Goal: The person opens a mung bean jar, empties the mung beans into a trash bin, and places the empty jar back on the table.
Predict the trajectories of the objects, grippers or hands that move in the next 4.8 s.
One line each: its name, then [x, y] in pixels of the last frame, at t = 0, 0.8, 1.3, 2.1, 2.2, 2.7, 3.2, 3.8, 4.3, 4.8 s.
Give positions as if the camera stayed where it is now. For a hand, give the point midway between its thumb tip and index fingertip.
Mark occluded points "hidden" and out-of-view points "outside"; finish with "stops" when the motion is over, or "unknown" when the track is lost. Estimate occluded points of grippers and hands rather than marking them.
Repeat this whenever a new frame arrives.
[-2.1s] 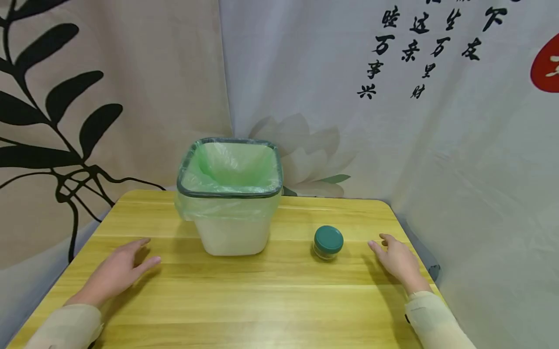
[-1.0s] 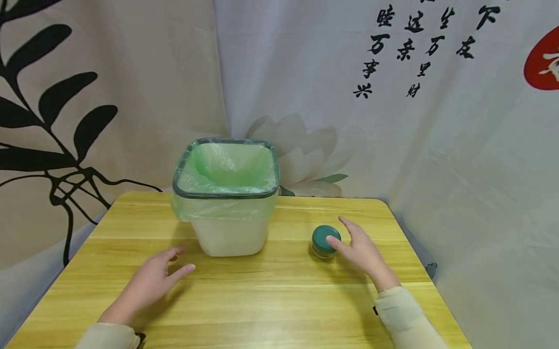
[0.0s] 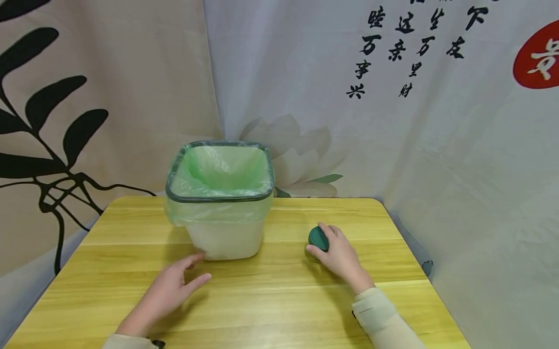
left hand: [202, 263] [208, 268] [210, 270] [212, 272] [212, 273] [215, 275] [216, 277] unknown

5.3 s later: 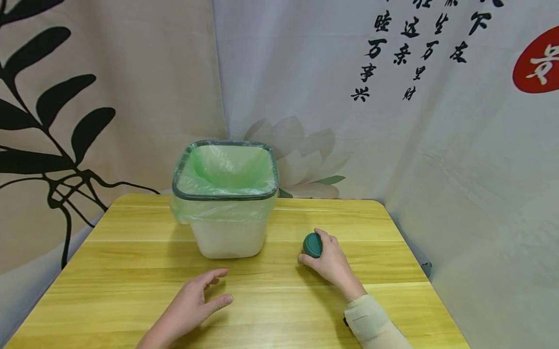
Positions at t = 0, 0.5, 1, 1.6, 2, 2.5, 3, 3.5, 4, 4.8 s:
glass jar of mung beans: [309, 255] [307, 256] [304, 258] [299, 260] [297, 260] [294, 260] [290, 260] [287, 262] [282, 263] [272, 268]
teal jar lid: [313, 245] [312, 246] [311, 247] [306, 248] [304, 248] [302, 249] [299, 250] [296, 251] [292, 254] [284, 259]
left hand: [226, 282] [227, 282] [228, 283] [230, 282] [231, 281] [233, 279] [234, 278] [234, 277] [235, 276] [240, 278]
right hand: [303, 241] [302, 241] [300, 242] [295, 243] [293, 244] [290, 243] [288, 243] [285, 245] [281, 247] [273, 253]

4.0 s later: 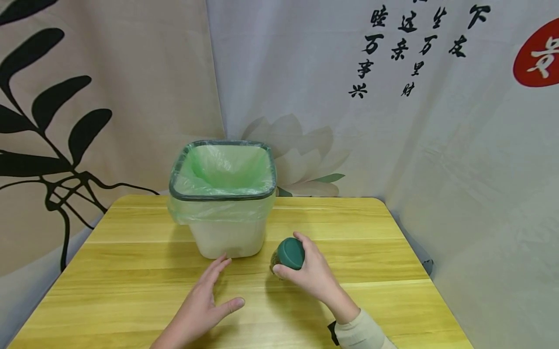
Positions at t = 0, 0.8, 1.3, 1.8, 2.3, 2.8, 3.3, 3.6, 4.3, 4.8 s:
glass jar of mung beans: [280, 263] [270, 268] [266, 271] [259, 272] [257, 273] [258, 272] [256, 273] [257, 276] [259, 282] [259, 283]
teal jar lid: [291, 253] [283, 258] [279, 261] [273, 263] stops
left hand: [234, 276] [239, 278] [244, 278] [255, 278] [260, 272] [262, 266] [261, 263] [262, 265] [264, 269] [265, 273]
right hand: [280, 247] [272, 252] [268, 256] [262, 257] [259, 256] stops

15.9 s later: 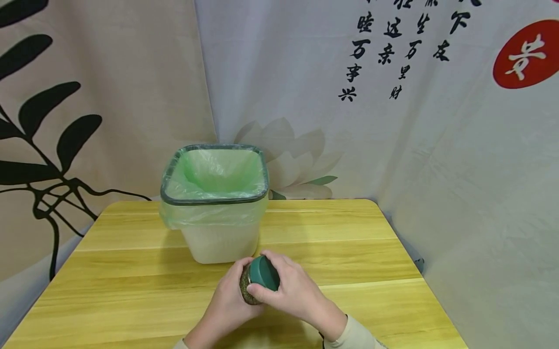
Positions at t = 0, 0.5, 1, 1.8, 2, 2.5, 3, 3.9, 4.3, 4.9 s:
teal jar lid: [264, 272] [263, 275] [262, 277] [264, 276] [264, 279] [263, 283] [264, 281] [269, 277] [272, 274] [279, 270]
right hand: [249, 269] [247, 272] [247, 274] [249, 272] [249, 275] [247, 279] [248, 277] [252, 273] [256, 268] [263, 265]

